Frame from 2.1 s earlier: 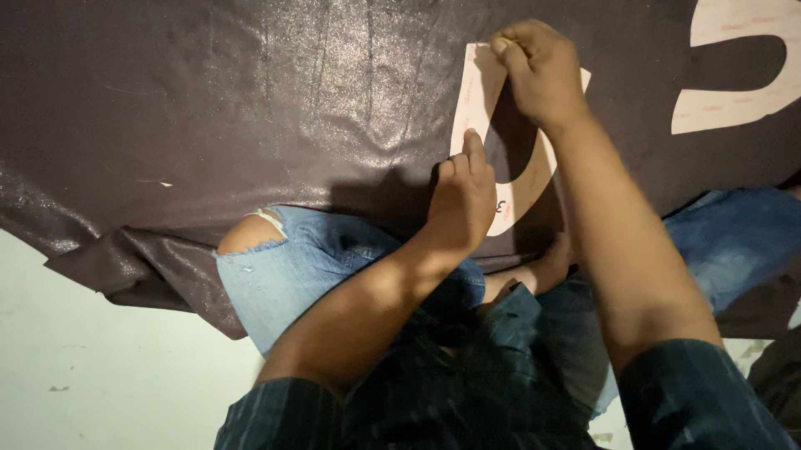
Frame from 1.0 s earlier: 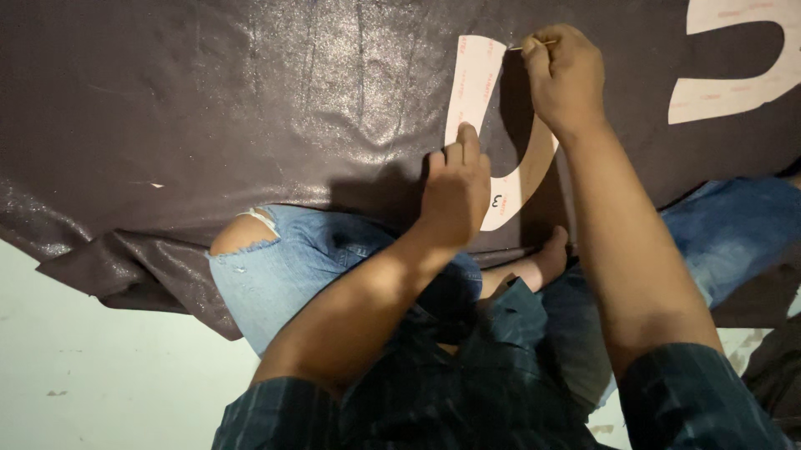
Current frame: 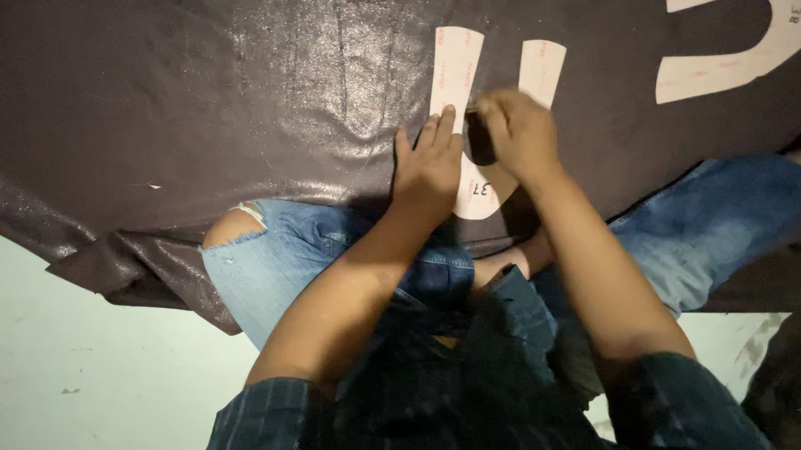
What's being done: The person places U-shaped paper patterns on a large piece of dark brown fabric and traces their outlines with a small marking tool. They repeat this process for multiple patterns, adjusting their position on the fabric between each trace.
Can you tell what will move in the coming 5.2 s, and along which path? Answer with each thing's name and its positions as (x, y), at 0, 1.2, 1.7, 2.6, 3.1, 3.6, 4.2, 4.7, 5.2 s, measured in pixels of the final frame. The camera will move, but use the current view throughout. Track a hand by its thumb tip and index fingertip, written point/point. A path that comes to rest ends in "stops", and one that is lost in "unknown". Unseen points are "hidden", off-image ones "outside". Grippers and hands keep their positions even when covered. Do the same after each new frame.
small thin marking tool: (478, 109) (512, 148) (522, 145) (471, 151) (527, 120) (523, 112) (520, 133) (527, 72) (526, 95)
left hand: (455, 157)/(454, 132) (454, 178)/(446, 121) (454, 178)/(445, 122) (454, 177)/(447, 121) (452, 179)/(453, 97) (449, 184)/(450, 105) stops
right hand: (486, 101)/(484, 99) (517, 151)/(514, 146) (528, 143)/(526, 140) (478, 150)/(473, 142) (530, 121)/(529, 117) (525, 113)/(524, 113) (526, 135)/(523, 133) (535, 66)/(529, 67) (529, 95)/(532, 92)

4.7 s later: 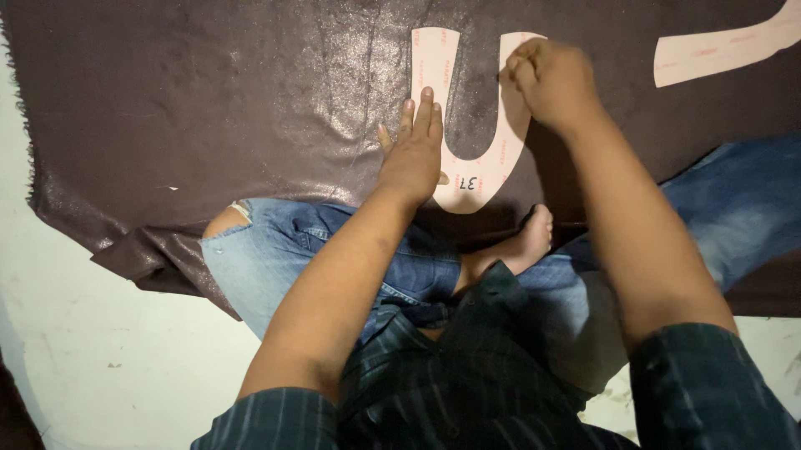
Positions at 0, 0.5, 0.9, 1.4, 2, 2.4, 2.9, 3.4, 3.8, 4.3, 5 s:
small thin marking tool: (512, 65) (513, 88) (512, 127) (490, 157) (455, 142) (456, 134) (514, 84) (521, 29) (524, 30) (535, 32) (563, 34)
right hand: (518, 58)/(514, 60) (514, 88)/(520, 85) (517, 126)/(517, 124) (493, 156)/(490, 154) (462, 140)/(462, 137) (458, 134)/(459, 131) (519, 81)/(518, 81) (525, 21)/(519, 23) (527, 27)/(523, 26) (533, 27)/(527, 19) (572, 22)/(564, 23)

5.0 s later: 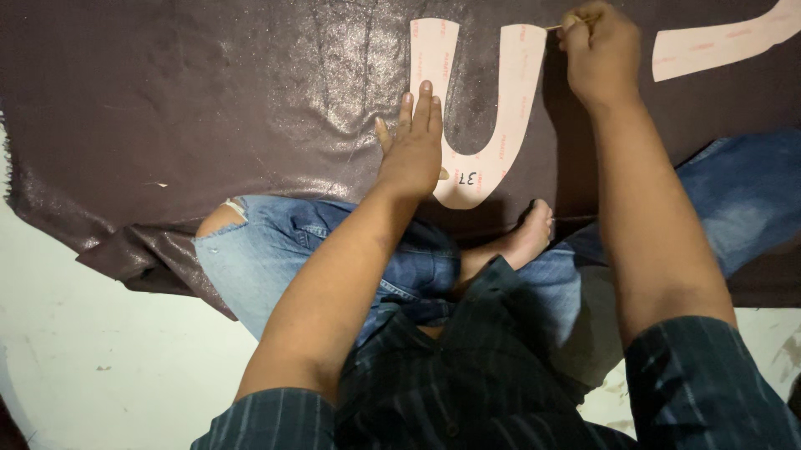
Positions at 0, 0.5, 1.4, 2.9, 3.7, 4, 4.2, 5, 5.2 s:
small thin marking tool: (563, 25) (523, 23) (549, 60) (529, 137) (500, 192) (508, 178) (504, 184) (510, 181) (509, 178)
right hand: (573, 13)/(565, 13) (523, 13)/(523, 18) (555, 56)/(560, 56) (532, 134)/(537, 133) (503, 198)/(502, 191) (511, 181)/(510, 175) (508, 183)/(506, 180) (511, 180)/(510, 175) (514, 179)/(512, 175)

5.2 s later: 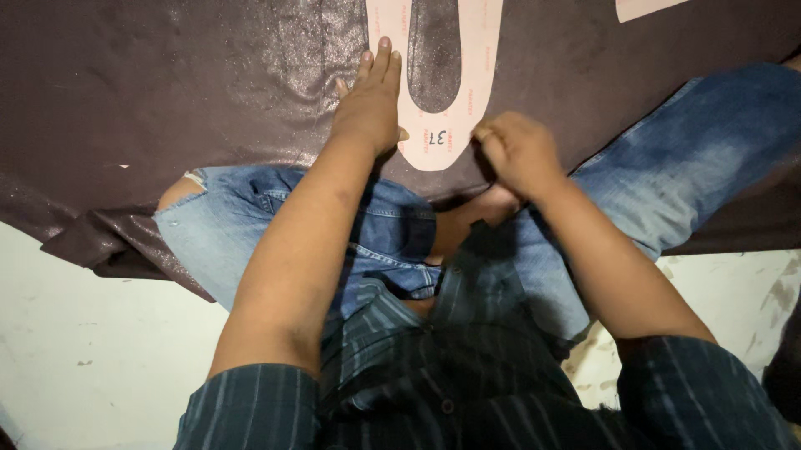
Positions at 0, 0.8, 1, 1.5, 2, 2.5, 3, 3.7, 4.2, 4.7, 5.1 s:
small thin marking tool: (479, 134) (457, 161) (442, 165) (415, 164) (428, 172) (449, 171) (496, 86) (395, 128) (434, 96) (389, 101) (383, 66)
left hand: (401, 141)/(396, 50) (399, 135)/(398, 50) (396, 120)/(401, 50) (396, 121)/(403, 51) (397, 121)/(403, 51) (396, 123)/(402, 52) (395, 122)/(400, 52) (384, 103)/(402, 53) (420, 128)/(414, 115) (441, 158)/(435, 159) (439, 164)/(426, 132)
right hand: (483, 134)/(482, 131) (460, 164)/(455, 160) (452, 169)/(445, 165) (421, 169)/(416, 164) (435, 176)/(430, 173) (457, 172)/(450, 166) (498, 84)/(507, 83) (408, 132)/(401, 128) (449, 103)/(445, 95) (398, 98)/(393, 93) (390, 65)/(386, 62)

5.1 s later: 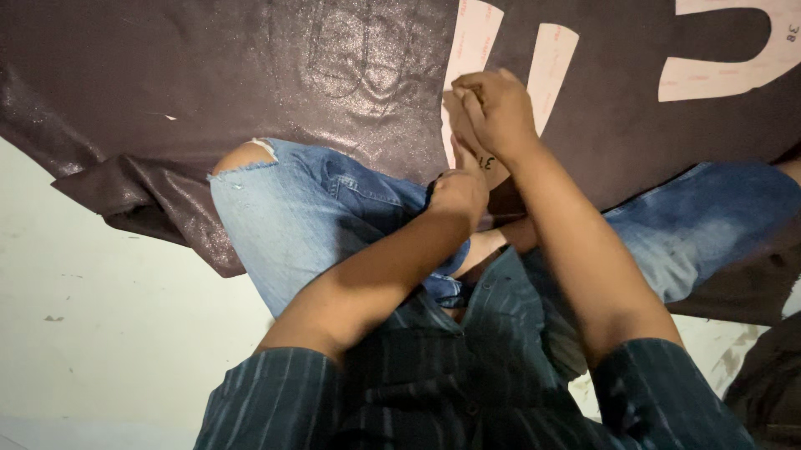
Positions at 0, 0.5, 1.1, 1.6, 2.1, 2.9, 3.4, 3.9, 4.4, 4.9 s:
small thin marking tool: (456, 90) (464, 57) (460, 172) (472, 177) (483, 191) (587, 42) (561, 30) (547, 31) (529, 123) (476, 112)
left hand: (465, 189)/(459, 157) (463, 196)/(470, 166) (468, 208)/(466, 195) (456, 151)/(454, 136) (453, 164)/(458, 151) stops
right hand: (463, 90)/(459, 87) (469, 57)/(467, 52) (459, 173)/(455, 164) (486, 178)/(483, 172) (490, 193)/(485, 191) (594, 37)/(592, 38) (568, 27)/(566, 24) (554, 38)/(552, 31) (531, 125)/(530, 121) (478, 107)/(478, 108)

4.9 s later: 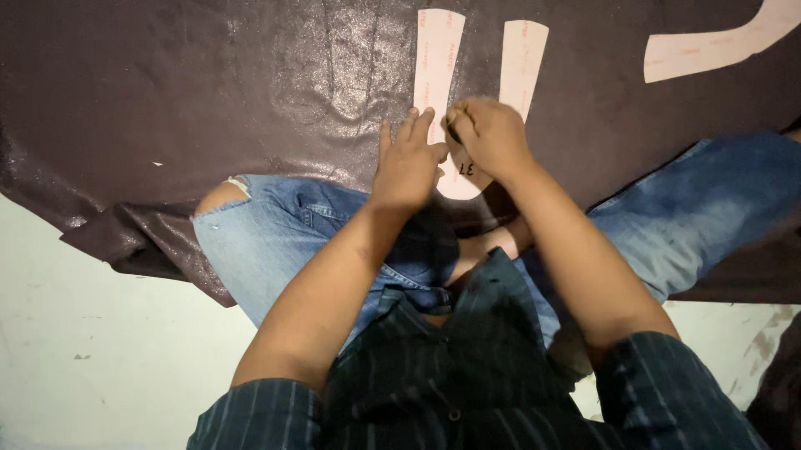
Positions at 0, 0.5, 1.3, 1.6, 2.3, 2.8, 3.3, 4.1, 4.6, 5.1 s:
U-shaped paper pattern marked 37: (462, 164) (462, 164) (462, 164) (462, 164) (477, 163) (481, 165) (520, 176) (641, 77) (670, 91) (692, 87)
small thin marking tool: (451, 117) (477, 14) (428, 51) (458, 113) (529, 119) hidden hidden hidden outside outside
left hand: (435, 175)/(441, 162) (434, 173)/(442, 164) (444, 164)/(443, 158) (444, 183)/(444, 156) (441, 142)/(442, 140) (441, 165)/(450, 150) (442, 179)/(476, 163) (187, 320)/(152, 340) unknown
right hand: (452, 113)/(453, 114) (484, 7)/(479, 13) (433, 47)/(430, 47) (463, 112)/(459, 111) (514, 120)/(511, 115) (522, 138)/(505, 135) (601, 213)/(577, 192) (715, 153)/(735, 124) (777, 163)/(798, 145) outside

